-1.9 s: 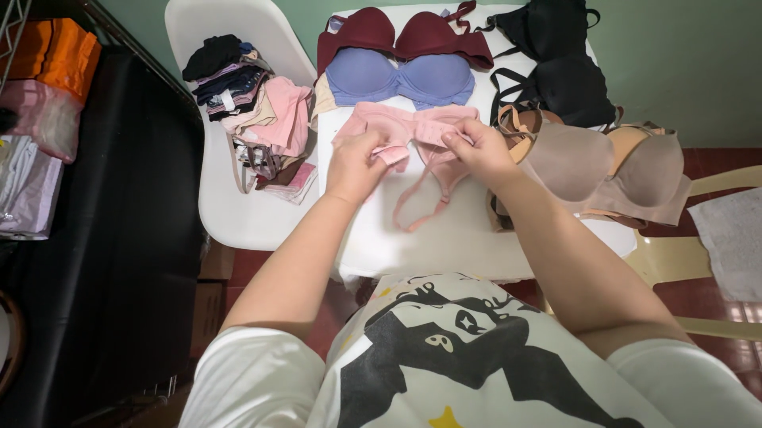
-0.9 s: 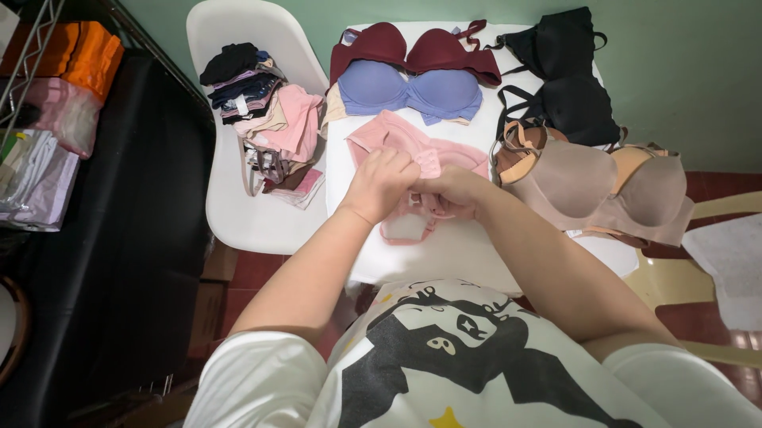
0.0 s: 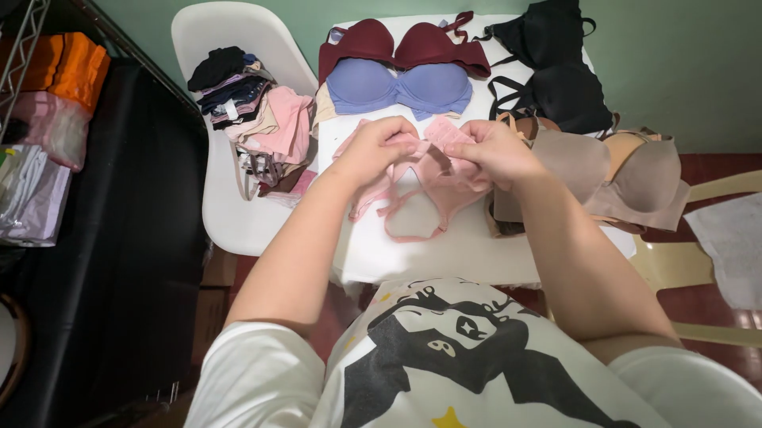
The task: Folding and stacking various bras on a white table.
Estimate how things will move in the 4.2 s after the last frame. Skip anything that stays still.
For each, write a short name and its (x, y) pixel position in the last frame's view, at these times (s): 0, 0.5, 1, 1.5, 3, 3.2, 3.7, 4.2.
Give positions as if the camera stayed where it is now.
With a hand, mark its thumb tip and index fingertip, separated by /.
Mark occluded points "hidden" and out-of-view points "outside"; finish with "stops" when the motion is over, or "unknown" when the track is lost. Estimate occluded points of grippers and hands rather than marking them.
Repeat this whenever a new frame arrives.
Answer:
pink bra: (424, 166) (421, 169) (417, 170) (418, 172) (406, 174) (403, 165) (409, 168) (416, 172)
left hand: (414, 149)/(416, 140) (419, 150)/(420, 140) (411, 153)/(412, 147) (419, 156)/(419, 153) (329, 192)/(329, 172) (309, 161)/(311, 150) (336, 200)/(336, 180) (347, 175)/(346, 180)
right hand: (448, 145)/(446, 147) (444, 153)/(439, 159) (435, 158)/(429, 162) (434, 160)/(425, 162) (483, 189)/(466, 181) (496, 176)/(498, 174) (478, 221)/(482, 189) (469, 190)/(480, 193)

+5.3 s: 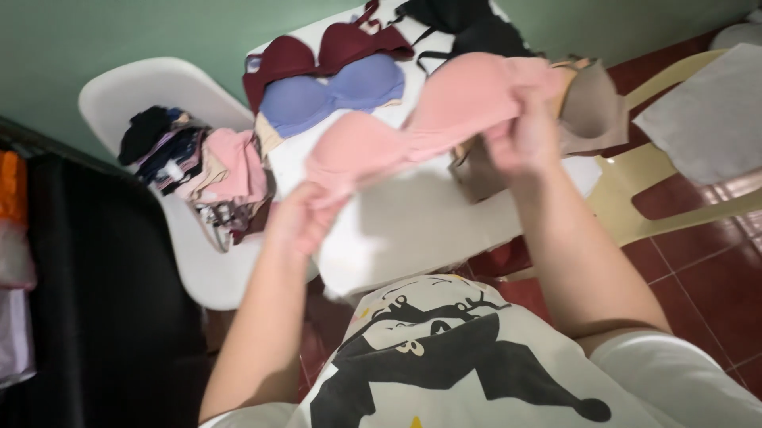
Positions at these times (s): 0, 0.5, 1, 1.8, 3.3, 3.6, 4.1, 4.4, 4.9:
pink bra: (417, 128) (528, 122) (523, 122) (516, 118) (527, 105) stops
maroon bra: (321, 53) (321, 53) (321, 53) (321, 53) (321, 53) (321, 53) (321, 53) (313, 37) (309, 51)
left hand: (322, 187)/(332, 171) (457, 166)/(458, 147) (451, 158)/(449, 156) (435, 148)/(434, 150) (400, 149)/(387, 121) (343, 155)/(332, 133) (292, 96)/(275, 80) (273, 90)/(264, 70) (253, 89)/(245, 40)
right hand: (517, 87)/(496, 72) (629, 95)/(623, 91) (602, 117)/(603, 114) (601, 109)/(612, 98) (430, 121)/(429, 103) (355, 124)/(351, 109) (374, 65)/(373, 47) (387, 58)/(386, 39) (390, 33)/(385, 18)

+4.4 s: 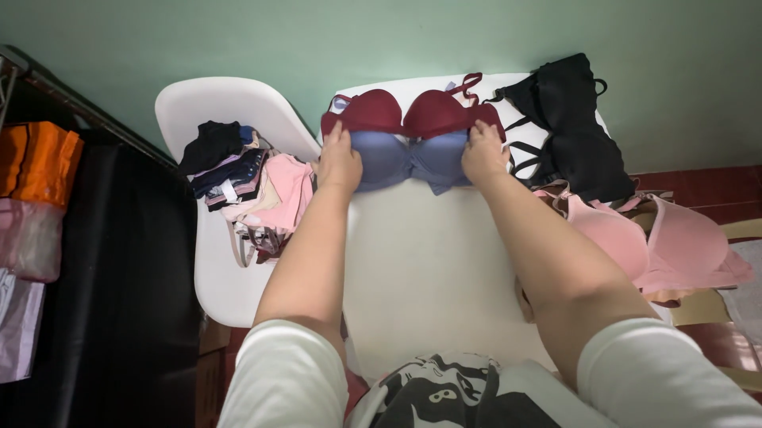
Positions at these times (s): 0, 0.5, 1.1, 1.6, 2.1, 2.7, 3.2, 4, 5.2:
maroon bra: (405, 115) (412, 156) (404, 235) (402, 239) (399, 277) (399, 299) (402, 299) stops
left hand: (351, 153)/(347, 132) (344, 175)/(354, 133) (354, 273)/(361, 245) (378, 290)/(382, 286) (367, 242)/(366, 238) (372, 241)/(374, 242) (389, 250)/(388, 253) (398, 253)/(398, 255) (408, 258)/(406, 257)
right hand: (467, 147)/(471, 128) (492, 149)/(492, 134) (476, 238)/(459, 234) (464, 287)/(450, 283) (440, 243)/(438, 236) (427, 261)/(415, 246) (428, 243)/(421, 214) (420, 253)/(416, 251) (423, 259)/(421, 258)

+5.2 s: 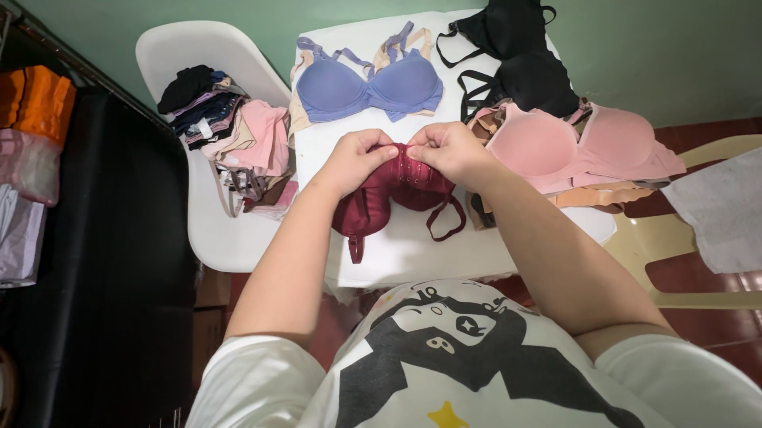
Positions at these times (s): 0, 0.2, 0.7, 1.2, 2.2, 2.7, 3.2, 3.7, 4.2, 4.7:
maroon bra: (395, 184) (395, 184) (393, 182) (392, 182) (392, 186) (394, 187) (393, 191) (397, 192) (389, 155) (390, 176)
left hand: (395, 152)/(394, 154) (391, 152)/(390, 152) (393, 160)/(397, 159) (393, 158)/(394, 157) (389, 173)/(387, 170) (390, 166)/(397, 160) (388, 166)/(396, 158) (378, 174)/(370, 166) (306, 176)/(298, 171) (324, 225)/(330, 210)
right hand: (410, 151)/(408, 153) (408, 153)/(407, 155) (412, 159)/(413, 159) (408, 159)/(403, 160) (411, 175)/(409, 171) (402, 166)/(403, 164) (401, 166)/(403, 164) (417, 175)/(413, 172) (485, 143)/(488, 139) (472, 221)/(474, 205)

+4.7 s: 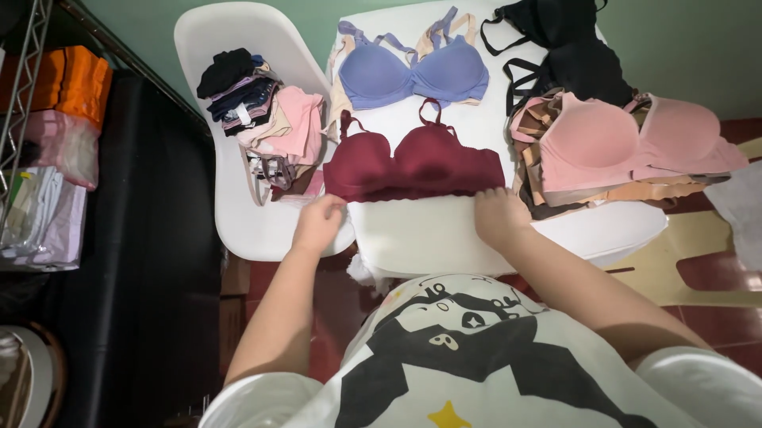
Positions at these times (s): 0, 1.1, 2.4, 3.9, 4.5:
maroon bra: (405, 166) (412, 124) outside (565, 19) outside
blue bra: (412, 74) (412, 74) (412, 74) (412, 74) (433, 15)
left hand: (337, 214)/(343, 198) (338, 145)/(347, 143) (566, 43)/(564, 40) (469, 40)/(468, 27) (379, 62)/(379, 54)
right hand: (487, 215)/(490, 199) (513, 99)/(506, 95) outside outside (447, 37)/outside

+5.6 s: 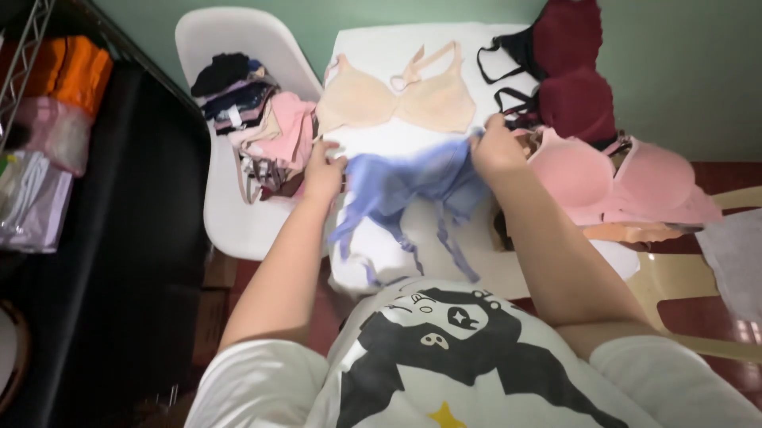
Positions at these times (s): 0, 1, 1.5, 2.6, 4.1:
left hand: (347, 160)/(341, 148) (339, 174)/(337, 152) (393, 177)/(391, 146) (394, 163)/(394, 157) (405, 179)/(401, 180)
right hand: (476, 135)/(486, 126) (443, 154)/(435, 141) (408, 160)/(395, 158) (426, 157)/(421, 157) (415, 182)/(412, 181)

